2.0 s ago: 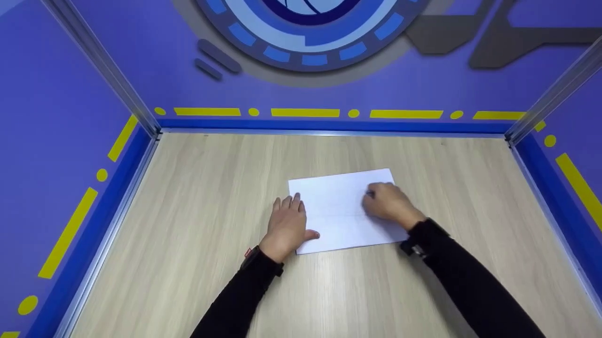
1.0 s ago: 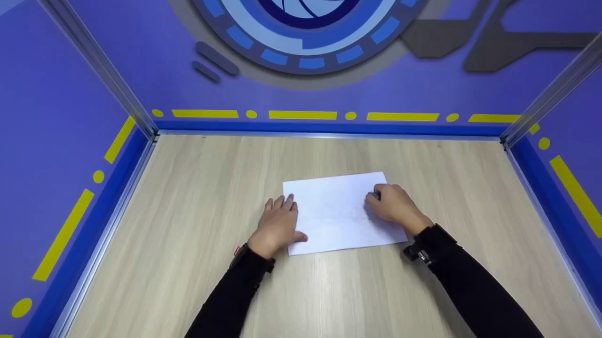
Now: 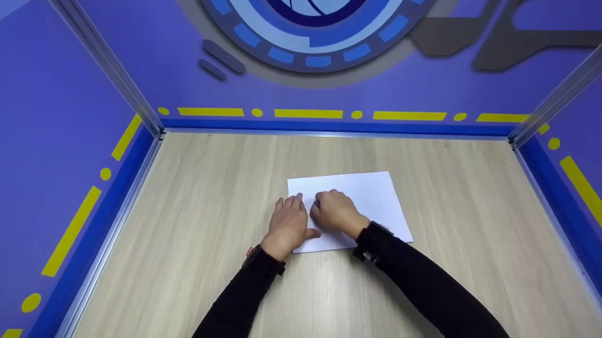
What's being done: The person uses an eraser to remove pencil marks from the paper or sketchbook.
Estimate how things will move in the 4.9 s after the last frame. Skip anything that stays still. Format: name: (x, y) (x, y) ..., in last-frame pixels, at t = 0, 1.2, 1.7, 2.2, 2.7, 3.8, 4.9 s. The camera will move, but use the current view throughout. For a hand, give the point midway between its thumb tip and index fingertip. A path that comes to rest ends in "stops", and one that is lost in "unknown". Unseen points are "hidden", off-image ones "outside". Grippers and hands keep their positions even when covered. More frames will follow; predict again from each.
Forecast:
small dark blue eraser: (317, 202) (386, 197) (328, 198) (321, 200) (362, 196) (340, 201) (388, 199)
right hand: (322, 213) (386, 205) (333, 209) (327, 211) (366, 207) (346, 210) (390, 210)

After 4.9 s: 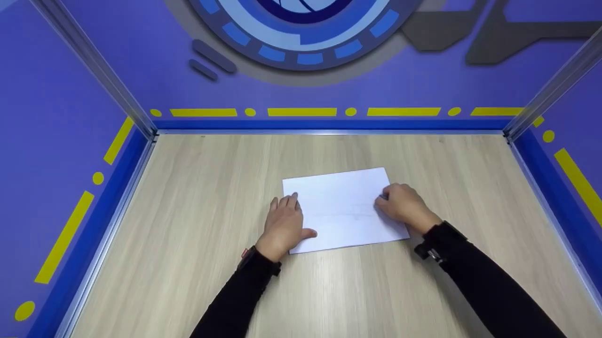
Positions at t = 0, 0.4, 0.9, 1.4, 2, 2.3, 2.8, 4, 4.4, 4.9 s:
small dark blue eraser: (384, 196) (386, 197) (327, 205) (334, 203) (395, 200) (394, 200) (327, 203) (388, 198) (354, 201) (308, 205)
right hand: (385, 207) (389, 206) (334, 213) (341, 212) (399, 209) (395, 208) (333, 212) (390, 207) (357, 211) (313, 216)

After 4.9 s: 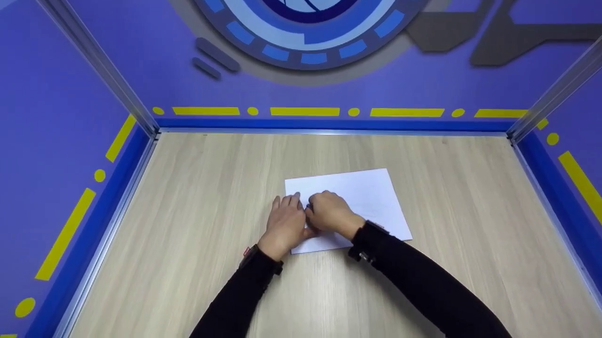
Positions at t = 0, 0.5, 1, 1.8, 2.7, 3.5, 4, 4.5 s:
small dark blue eraser: (309, 206) (350, 202) (389, 202) (325, 206) (356, 202) (385, 200) (325, 210) (316, 210)
right hand: (315, 216) (356, 212) (394, 212) (331, 215) (362, 211) (388, 210) (331, 220) (322, 221)

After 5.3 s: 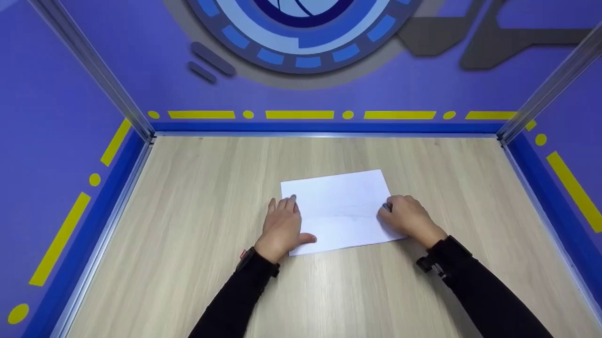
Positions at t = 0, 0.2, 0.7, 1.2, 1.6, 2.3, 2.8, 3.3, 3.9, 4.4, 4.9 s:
small dark blue eraser: (387, 206) (386, 206) (339, 208) (318, 209) (374, 205) (368, 204) (308, 209) (350, 202) (390, 201) (353, 203) (317, 206)
right hand: (392, 215) (391, 217) (344, 218) (324, 219) (375, 216) (372, 213) (315, 218) (355, 213) (394, 212) (357, 213) (326, 216)

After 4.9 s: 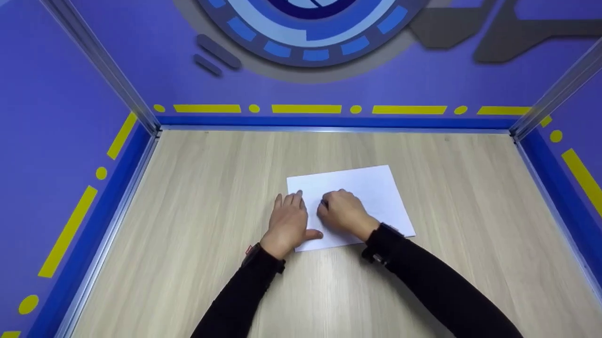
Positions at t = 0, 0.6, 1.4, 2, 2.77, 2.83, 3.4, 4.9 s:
small dark blue eraser: (324, 202) (392, 197) (380, 196) (315, 202) (393, 194) (394, 194) (383, 194) (386, 180)
right hand: (332, 212) (396, 208) (381, 206) (321, 213) (397, 204) (397, 204) (383, 202) (388, 188)

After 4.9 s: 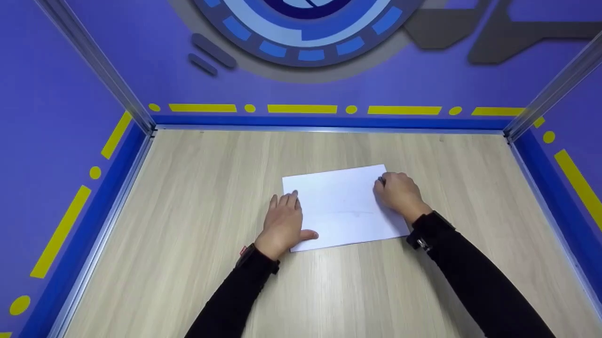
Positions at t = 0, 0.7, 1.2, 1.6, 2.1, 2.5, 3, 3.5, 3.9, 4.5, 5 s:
small dark blue eraser: (381, 180) (326, 206) (310, 210) (359, 205) (386, 205) (343, 210) (319, 214) (387, 208) (390, 208) (321, 214) (335, 210)
right hand: (383, 188) (329, 215) (316, 221) (363, 215) (390, 215) (348, 220) (325, 224) (388, 218) (394, 218) (327, 224) (339, 221)

